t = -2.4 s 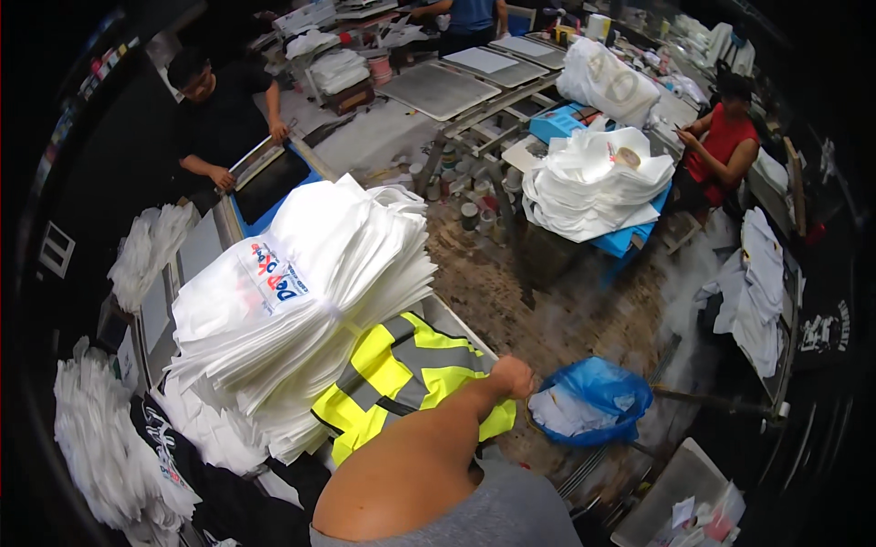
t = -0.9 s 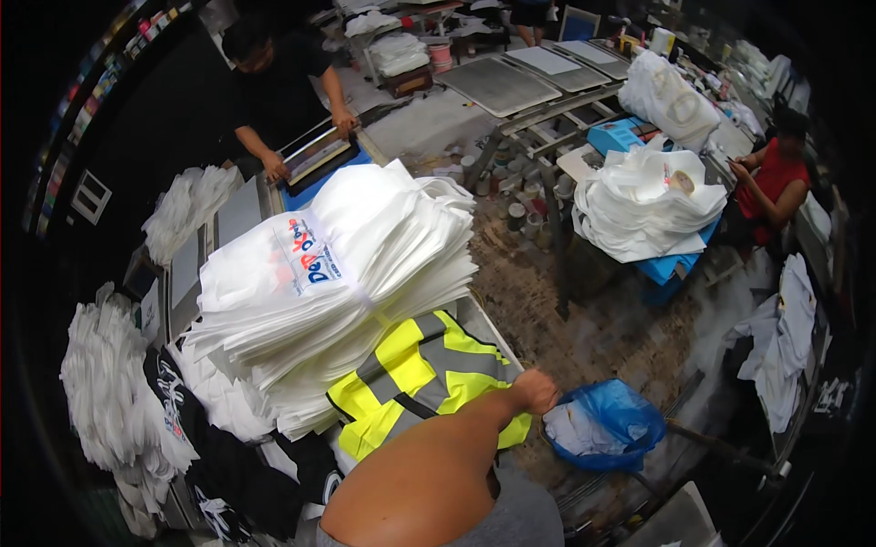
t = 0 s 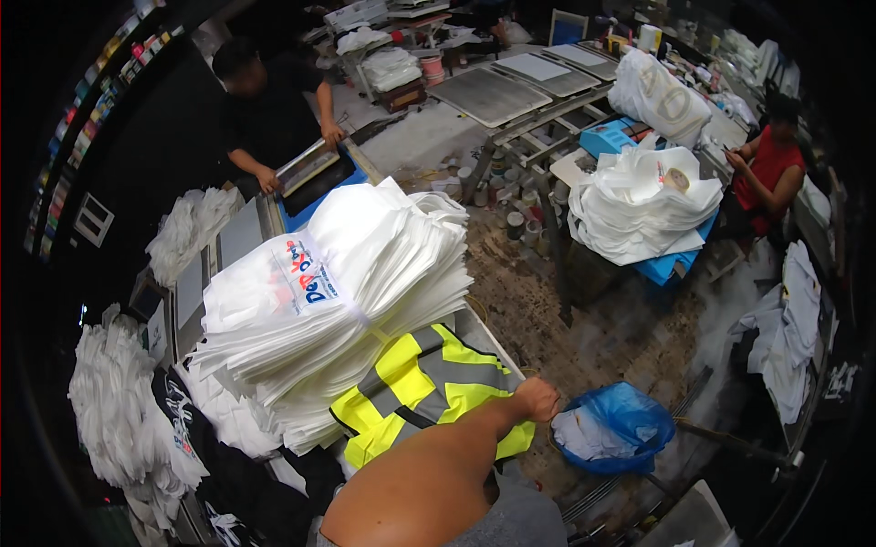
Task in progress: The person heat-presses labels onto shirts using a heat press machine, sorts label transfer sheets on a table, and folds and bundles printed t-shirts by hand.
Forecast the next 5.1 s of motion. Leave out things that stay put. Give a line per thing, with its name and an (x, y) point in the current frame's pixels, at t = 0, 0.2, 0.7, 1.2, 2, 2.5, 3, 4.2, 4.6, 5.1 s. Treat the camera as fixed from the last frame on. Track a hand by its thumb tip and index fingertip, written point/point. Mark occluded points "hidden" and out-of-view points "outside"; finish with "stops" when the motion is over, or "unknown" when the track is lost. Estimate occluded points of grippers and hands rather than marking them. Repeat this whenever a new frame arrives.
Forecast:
left hand: (555, 402)/(548, 397) (555, 402)/(547, 399) (555, 403)/(547, 398) (554, 403)/(547, 399) (546, 393)/(540, 384) (548, 375)/(538, 366) (545, 379)/(538, 371) (552, 398)/(544, 393) stops
right hand: (657, 541)/(678, 542) (658, 542)/(678, 542) (658, 544)/(678, 544) outside/(680, 546) outside outside outside outside stops

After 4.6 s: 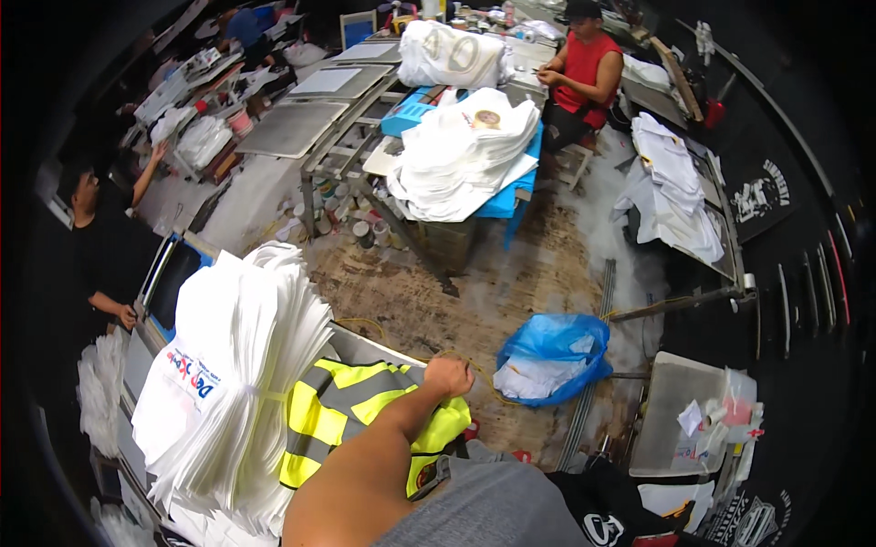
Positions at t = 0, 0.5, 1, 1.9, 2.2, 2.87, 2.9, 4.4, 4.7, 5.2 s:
red and black heat press swing head: (657, 540) (657, 540) (657, 540) (657, 540) (657, 540) outside outside outside stops
left hand: (469, 368)/(461, 367) (471, 368)/(462, 369) (471, 369)/(462, 368) (465, 370)/(455, 367) (461, 360)/(451, 355) (496, 366)/(489, 364) (504, 374)/(498, 372) (532, 423)/(530, 420) (510, 409)/(508, 405) (534, 404)/(527, 403)
right hand: (640, 545)/outside outside (639, 545)/outside (640, 545)/outside outside outside outside (637, 543)/(646, 544) stops

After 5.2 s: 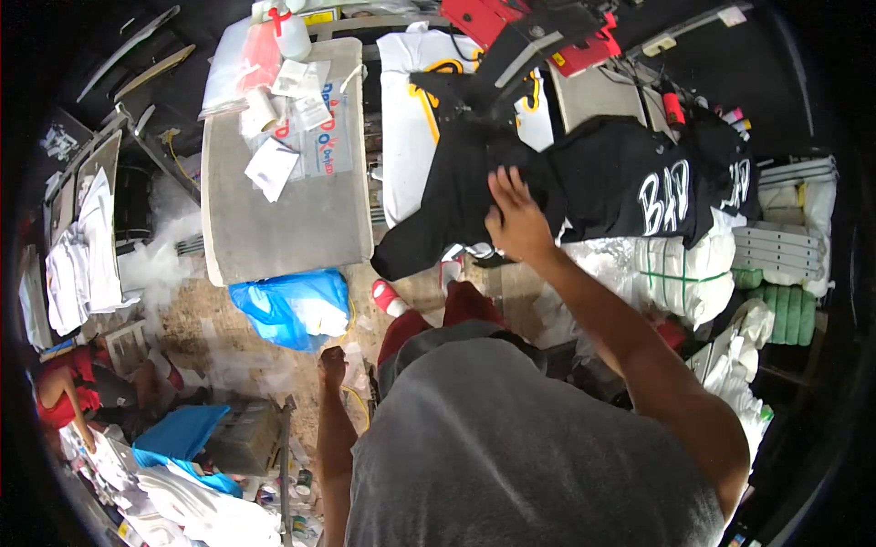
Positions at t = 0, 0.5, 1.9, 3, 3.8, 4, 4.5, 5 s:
red and black heat press swing head: (580, 46) (580, 46) (580, 46) (580, 46) (583, 54) (589, 117) (499, 175) (499, 175)
small clear label transfer film: hidden hidden (490, 166) (496, 168) (370, 356) (367, 363) hidden hidden
left hand: (341, 346)/(342, 350) (345, 351)/(339, 345) (341, 350)/(345, 351) (358, 348)/(363, 352) (382, 364)/(382, 363) (382, 368)/(383, 369) (357, 355)/(358, 354) outside
right hand: (492, 195)/(494, 161) (489, 175)/(495, 144) (499, 180)/(506, 147) (508, 156)/(511, 149) outside outside (602, 288)/(601, 232) (510, 240)/(501, 196)

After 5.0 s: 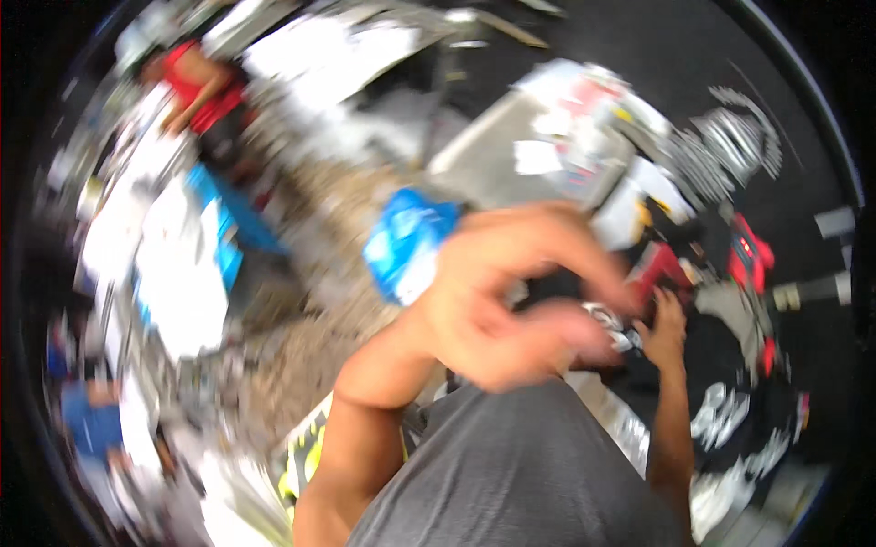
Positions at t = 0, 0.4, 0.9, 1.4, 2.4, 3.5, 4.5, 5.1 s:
left hand: (566, 306)/(578, 280) outside (321, 298)/(321, 294) (344, 359)/(342, 359) (345, 363)/(345, 364) (343, 362)/(343, 369) (340, 360)/(331, 371) (337, 362)/(332, 370)
right hand: (640, 320)/(658, 285) (641, 310)/(658, 284) (646, 309)/(661, 275) (644, 308)/(662, 276) (643, 310)/(661, 279) (650, 303)/(663, 277) (636, 313)/(655, 292) (637, 314)/(655, 293)

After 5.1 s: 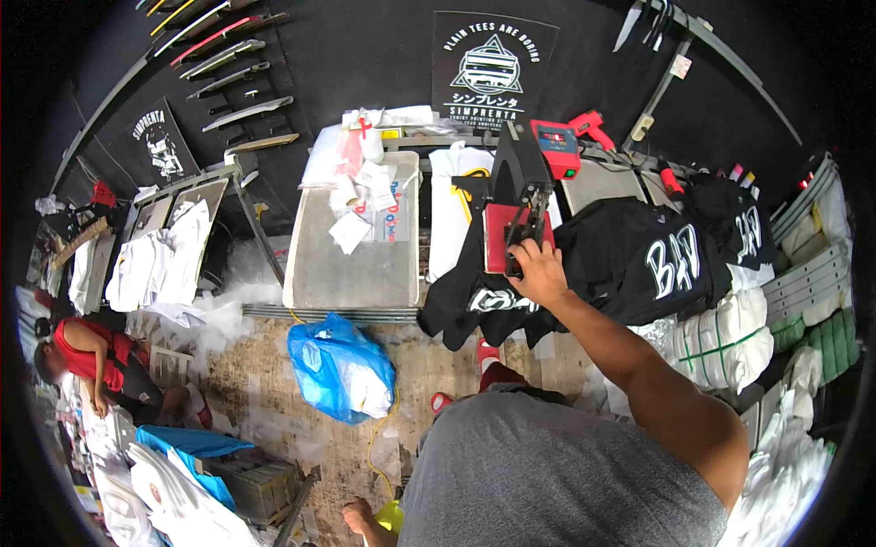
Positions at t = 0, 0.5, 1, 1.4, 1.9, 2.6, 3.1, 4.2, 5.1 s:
red and black heat press swing head: (516, 237) (516, 237) (525, 241) (579, 171) (565, 146) stops
black BAD print t-shirt: (489, 295) (489, 295) (489, 295) (501, 277) (495, 284) (519, 338) (521, 338) (469, 286) (651, 260)
left hand: (352, 498)/(355, 506) (353, 496)/(353, 502) (363, 322)/(364, 322) (468, 231)/(464, 237) (469, 224)/(471, 220) (480, 347)/(481, 338) (460, 298)/(463, 292) (344, 210)/(350, 206) (419, 224)/(385, 230)
right hand: (515, 275)/(512, 247) (565, 266)/(549, 230) (509, 117)/(522, 94) (577, 113)/(584, 94) (531, 237)/(527, 229) (584, 332)/(580, 323) (619, 303)/(620, 293) (571, 220)/(563, 211) (770, 128)/(766, 132)

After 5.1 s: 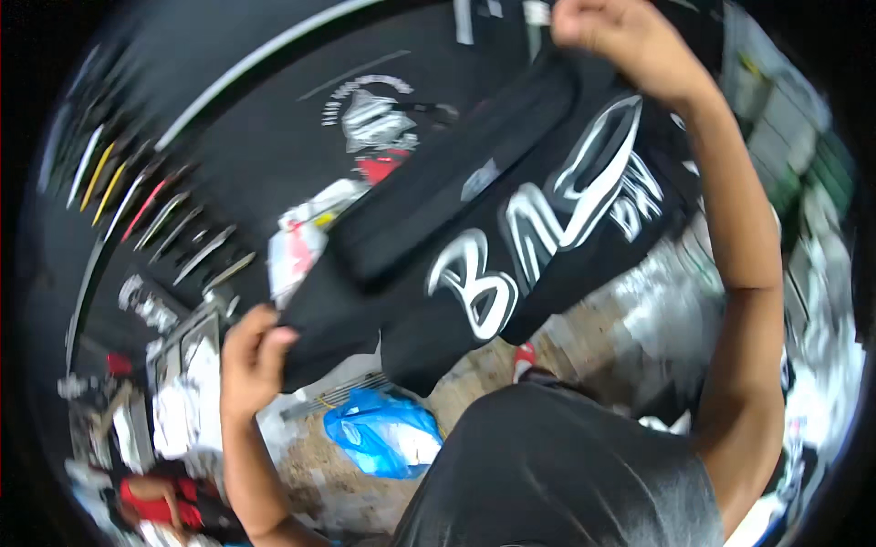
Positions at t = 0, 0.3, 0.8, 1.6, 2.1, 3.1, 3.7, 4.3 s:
black BAD print t-shirt: (493, 246) (556, 309) (664, 254) (609, 202) (603, 213) (614, 205) (623, 190) (672, 134)
left hand: (292, 319)/(280, 330) (444, 352)/(437, 346) (574, 259)/(570, 258) (534, 224)/(532, 213) (524, 214)/(526, 209) (541, 196)/(530, 190) (553, 213)/(546, 201) (563, 97)/(558, 88)
right hand: (550, 25)/(560, 29) (661, 258)/(654, 246) (757, 214)/(756, 216) (652, 204)/(657, 195) (617, 390)/(617, 394) (625, 165)/(615, 148) (642, 163)/(633, 155) (700, 100)/(687, 87)

